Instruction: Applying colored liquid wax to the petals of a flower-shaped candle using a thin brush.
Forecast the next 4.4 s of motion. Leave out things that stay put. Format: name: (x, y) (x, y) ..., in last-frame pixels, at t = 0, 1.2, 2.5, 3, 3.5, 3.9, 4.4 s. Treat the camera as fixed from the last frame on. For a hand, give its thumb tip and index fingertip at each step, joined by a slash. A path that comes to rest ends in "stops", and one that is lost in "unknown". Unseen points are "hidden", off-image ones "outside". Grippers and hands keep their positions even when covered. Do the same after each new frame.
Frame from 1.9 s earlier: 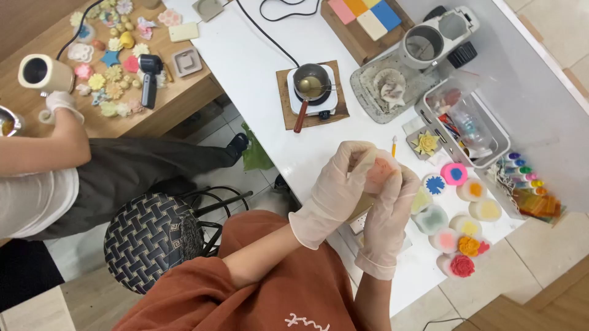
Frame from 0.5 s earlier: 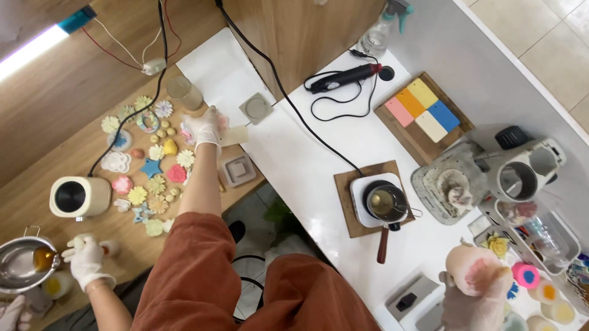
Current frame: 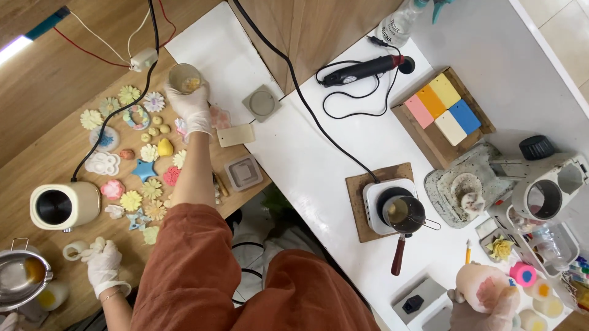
pink silicone flower mold: (482, 286) (429, 220) (379, 180) (379, 181) (381, 186) (383, 186) (378, 188)
small glass cup with wax scraps: (185, 79) (350, 164) (345, 170) stops
left hand: (205, 82)/(174, 75) (360, 172)/(332, 141) (355, 155)/(363, 157) (355, 155)/(365, 159) (361, 158)/(373, 158) (364, 159)/(385, 164) (360, 167)/(380, 163)
right hand: (519, 294)/(497, 270) (462, 226)/(439, 204) (412, 187)/(401, 190) (412, 188)/(399, 192) (415, 192)/(397, 184) stops

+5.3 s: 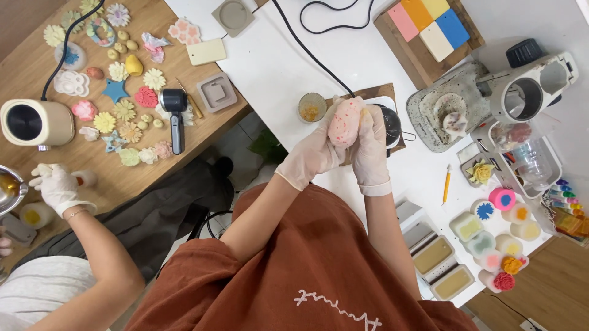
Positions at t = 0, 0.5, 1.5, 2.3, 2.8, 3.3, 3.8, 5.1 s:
pink silicone flower mold: (345, 122) (328, 100) (305, 99) (310, 104) (319, 87) (316, 98) stops
left hand: (330, 113)/(344, 111) (284, 113)/(299, 119) (304, 112)/(309, 81) (302, 125)/(303, 94) (309, 102)/(311, 80) (308, 95)/(306, 91) (302, 103)/(303, 94) (300, 95)/(305, 90)
right hand: (367, 113)/(354, 113) (337, 88)/(333, 90) (304, 109)/(308, 95) (301, 118)/(310, 96) (309, 85)/(318, 75) (327, 88)/(321, 88) (315, 102)/(324, 91) (315, 119)/(315, 84)

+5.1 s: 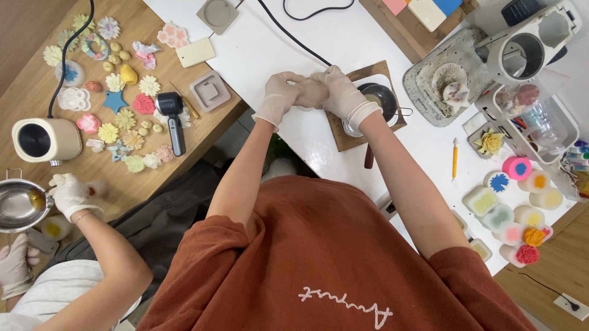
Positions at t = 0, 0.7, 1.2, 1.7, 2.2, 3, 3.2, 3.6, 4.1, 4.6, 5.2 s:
pink silicone flower mold: (311, 92) (309, 87) (309, 92) (311, 97) (309, 104) (307, 109) (308, 103) (341, 120) (351, 123) (346, 132) (306, 124)
left hand: (299, 89)/(303, 83) (309, 103)/(306, 84) (303, 99)/(315, 84) (307, 99)/(306, 81) (310, 118)/(315, 90) (277, 89)/(313, 86) (294, 91)/(321, 92) (326, 94)/(336, 98) (333, 100)/(347, 102) (334, 103)/(358, 116) (292, 96)/(312, 106)
right hand: (316, 111)/(312, 75) (315, 103)/(313, 74) (315, 102)/(312, 81) (316, 109)/(317, 83) (324, 114)/(317, 89) (315, 139)/(315, 111) (346, 126)/(352, 106) (359, 121)/(361, 107) (375, 118)/(365, 114) (360, 130)/(363, 113) (472, 159)/(476, 155)

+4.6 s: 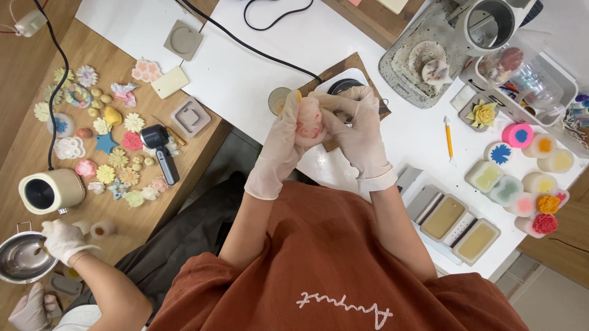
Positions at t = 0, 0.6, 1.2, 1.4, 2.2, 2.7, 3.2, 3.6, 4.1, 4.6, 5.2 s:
pink silicone flower mold: (309, 120) (275, 119) (263, 115) (266, 113) (278, 111) (278, 112) (279, 114) (279, 121) stops
thin yellow-handled brush tool: (448, 139) (448, 139) (454, 126) (449, 129) (316, 128) (313, 128) (314, 126) (309, 132) stops
left hand: (288, 94)/(319, 102) (251, 95)/(279, 100) (247, 91)/(262, 101) (253, 92)/(266, 103) (279, 103)/(279, 108) (277, 106)/(278, 105) (276, 104)/(276, 106) (274, 110)/(277, 108) (272, 111)/(277, 118) (271, 108)/(278, 118) (270, 104)/(279, 115)
right hand: (324, 115)/(322, 97) (464, 120)/(469, 115) (446, 137)/(456, 136) (440, 126)/(450, 126) (311, 133)/(312, 125) (308, 134)/(308, 126) (309, 132)/(310, 124) (304, 135)/(308, 130) (306, 133)/(306, 131) stops

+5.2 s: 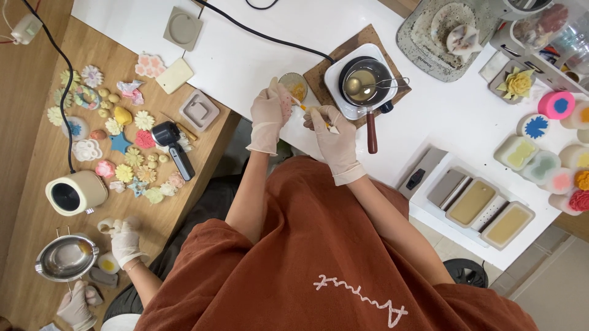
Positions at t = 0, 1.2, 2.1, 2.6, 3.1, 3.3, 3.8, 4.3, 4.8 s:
thin yellow-handled brush tool: (313, 114) (316, 124) (325, 121) (328, 128) (333, 134) (330, 132) (328, 122) (316, 114) (316, 109)
left hand: (273, 81)/(284, 92) (280, 95)/(279, 100) (279, 87)/(291, 97) (274, 84)/(282, 106) (277, 88)/(288, 114) (278, 87)/(290, 114) (275, 81)/(287, 98) (270, 82)/(276, 95) (278, 98)/(277, 90)
right hand: (313, 113)/(310, 112) (317, 120)/(313, 118) (327, 120)/(324, 118) (326, 129)/(322, 126) (326, 136)/(326, 134) (322, 138)/(324, 134) (321, 123)/(323, 121) (312, 113)/(312, 113) (316, 107)/(314, 106)

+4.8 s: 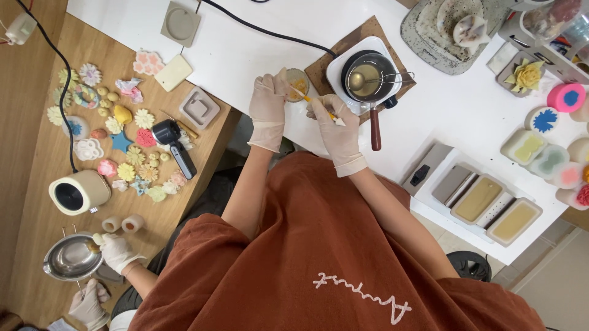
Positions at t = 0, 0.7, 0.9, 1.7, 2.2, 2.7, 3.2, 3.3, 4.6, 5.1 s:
pink silicone flower mold: (282, 88) (286, 87) (287, 88) (289, 96) stops
thin yellow-handled brush tool: (317, 105) (321, 104) (322, 107) (327, 106) (324, 107) (323, 113) (326, 114) (325, 113) (328, 110) (328, 109)
left hand: (278, 94)/(277, 86) (285, 94)/(280, 85) (286, 92)/(279, 82) (282, 80)/(282, 91) (273, 74)/(288, 94) (274, 75)/(290, 91) (275, 74)/(291, 93) (275, 75)/(292, 92) (276, 75)/(289, 92) (275, 81)/(286, 87)
right hand: (316, 103)/(314, 102) (316, 99)/(314, 101) (319, 101)/(316, 102) (327, 102)/(323, 102) (323, 103)/(319, 105) (324, 109)/(319, 110) stops

